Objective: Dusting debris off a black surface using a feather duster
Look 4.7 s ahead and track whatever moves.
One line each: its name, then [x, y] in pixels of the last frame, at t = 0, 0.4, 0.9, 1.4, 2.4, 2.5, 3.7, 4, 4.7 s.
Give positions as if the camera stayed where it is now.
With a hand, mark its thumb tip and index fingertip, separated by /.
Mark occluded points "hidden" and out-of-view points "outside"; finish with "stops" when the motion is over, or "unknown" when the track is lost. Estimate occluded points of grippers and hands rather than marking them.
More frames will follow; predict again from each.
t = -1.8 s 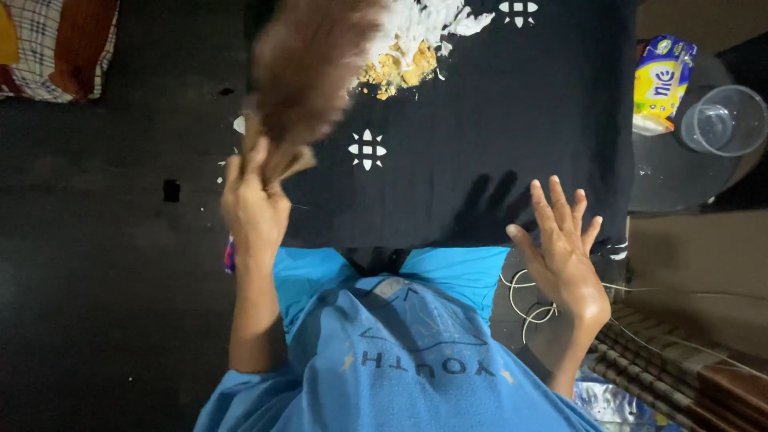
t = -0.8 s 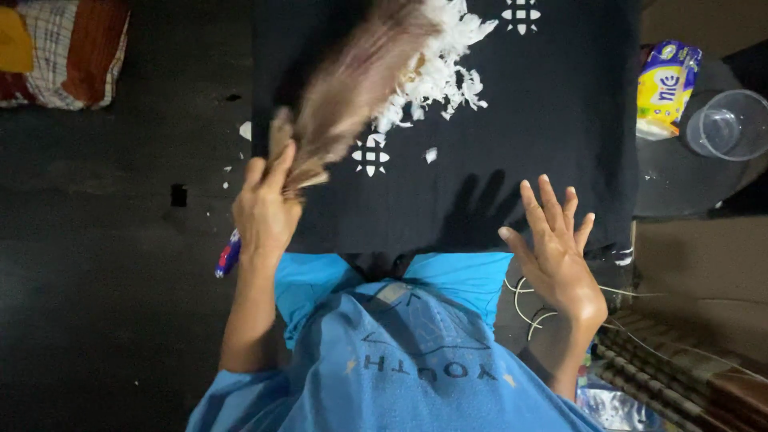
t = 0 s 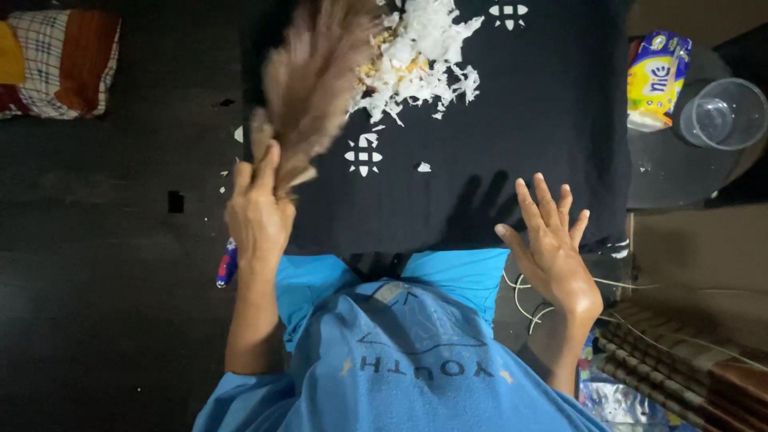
brown feather duster with blue handle: [300, 108] [336, 110] [298, 114] [347, 126] [274, 51] [276, 46] [321, 76] [277, 67] [330, 124]
pile of white tissue shreds and yellow crumbs: [414, 58] [432, 66] [417, 54] [436, 66] [414, 55] [419, 55] [435, 77] [419, 70] [440, 73]
left hand: [276, 180]/[275, 145] [296, 172]/[305, 132] [267, 187]/[271, 151] [303, 196]/[313, 161] [220, 88]/[240, 49] [209, 88]/[235, 45] [232, 117]/[271, 73] [204, 123]/[231, 89] [278, 203]/[290, 171]
right hand: [496, 233]/[519, 182] [493, 233]/[516, 180] [490, 230]/[508, 179] [487, 233]/[508, 181] [499, 235]/[513, 186] [503, 234]/[518, 185] [496, 230]/[510, 180] [490, 229]/[511, 182] [479, 228]/[498, 178]

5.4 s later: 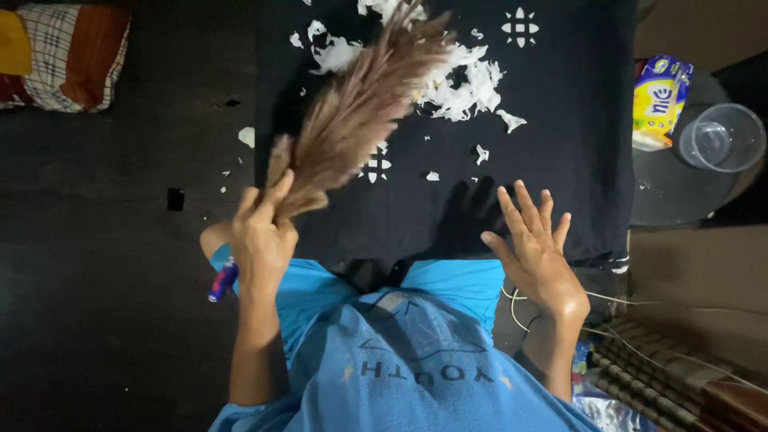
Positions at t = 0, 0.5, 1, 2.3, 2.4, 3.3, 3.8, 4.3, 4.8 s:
brown feather duster with blue handle: [336, 132] [289, 99] [344, 118] [368, 134] [420, 163] [351, 201] [301, 135] [274, 64] [295, 21]
pile of white tissue shreds and yellow crumbs: [450, 79] [432, 74] [450, 85] [432, 68] [414, 69] [408, 67] [421, 59] [409, 54] [415, 56]
left hand: [276, 204]/[290, 174] [245, 171]/[254, 141] [287, 172]/[302, 146] [311, 211]/[330, 175] [343, 227]/[361, 197] [272, 234]/[298, 221] [238, 193]/[248, 168] [192, 108]/[222, 74] [211, 51]/[245, 14]
right hand: [483, 240]/[501, 191] [484, 237]/[502, 189] [488, 236]/[506, 188] [487, 245]/[504, 196] [489, 245]/[509, 195] [487, 247]/[506, 194] [484, 245]/[501, 193] [496, 242]/[511, 193] [500, 235]/[516, 187]

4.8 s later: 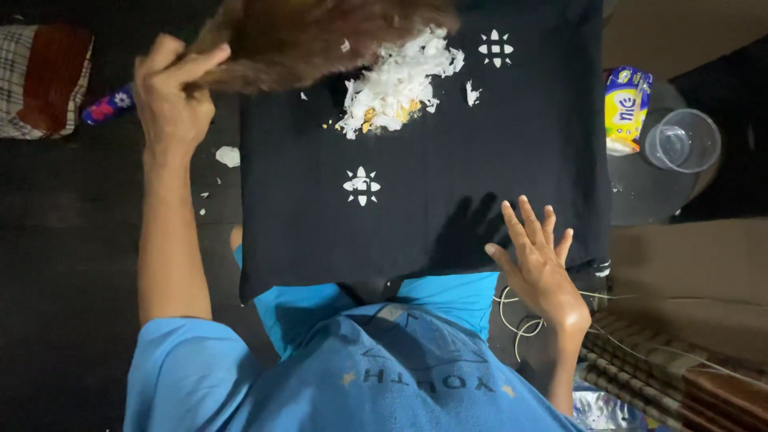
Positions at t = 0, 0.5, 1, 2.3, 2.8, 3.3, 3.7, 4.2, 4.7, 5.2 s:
brown feather duster with blue handle: [276, 50] [294, 28] [277, 48] [290, 150] [317, 142] [376, 171] [377, 172] [416, 178] [428, 161] [448, 153]
pile of white tissue shreds and yellow crumbs: [398, 82] [407, 89] [409, 99] [415, 108] [433, 108] [388, 93] [379, 85] [371, 87] [364, 87] [364, 84]
left hand: [190, 83]/[226, 46] [210, 55]/[245, 21] [221, 77]/[231, 56] [249, 218]/[258, 197] [269, 212]/[284, 188] [324, 226]/[338, 197] [327, 230]/[340, 197] [387, 230]/[391, 194] [411, 224]/[413, 193] [435, 213]/[434, 218]
right hand: [492, 251]/[504, 203] [495, 250]/[509, 200] [496, 253]/[509, 207] [477, 260]/[491, 211] [484, 261]/[499, 214] [482, 262]/[496, 212] [481, 262]/[496, 212] [485, 266]/[500, 217] [493, 270]/[509, 221] [495, 272]/[512, 223]

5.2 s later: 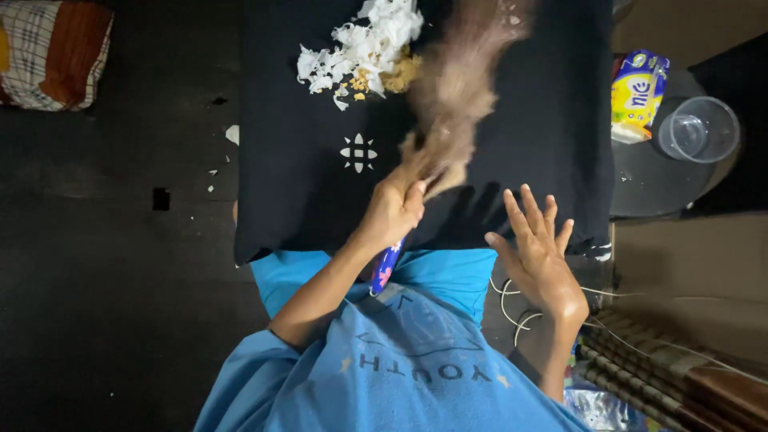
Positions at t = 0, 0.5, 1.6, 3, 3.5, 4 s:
brown feather duster with blue handle: [446, 120] [322, 61] [233, 36] [284, 101] [315, 73] [285, 82]
pile of white tissue shreds and yellow crumbs: [366, 50] [395, 61] [383, 54] [401, 64] stops
left hand: [430, 181]/[430, 188] [295, 105]/[292, 83] [173, 86]/[191, 50] [261, 170]/[266, 130] [268, 109]/[288, 86] [248, 141]/[263, 114]
right hand: [487, 241]/[507, 193] [484, 237]/[503, 189] [482, 225]/[493, 179] [471, 231]/[489, 182] [473, 232]/[490, 183] [467, 228]/[483, 180]

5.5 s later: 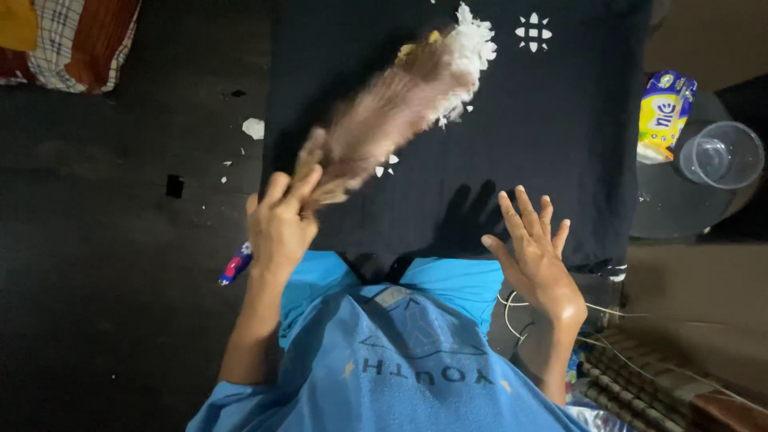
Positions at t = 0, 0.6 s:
brown feather duster with blue handle: [360, 138] [340, 121]
left hand: [302, 199]/[322, 169] [287, 204]/[302, 164]

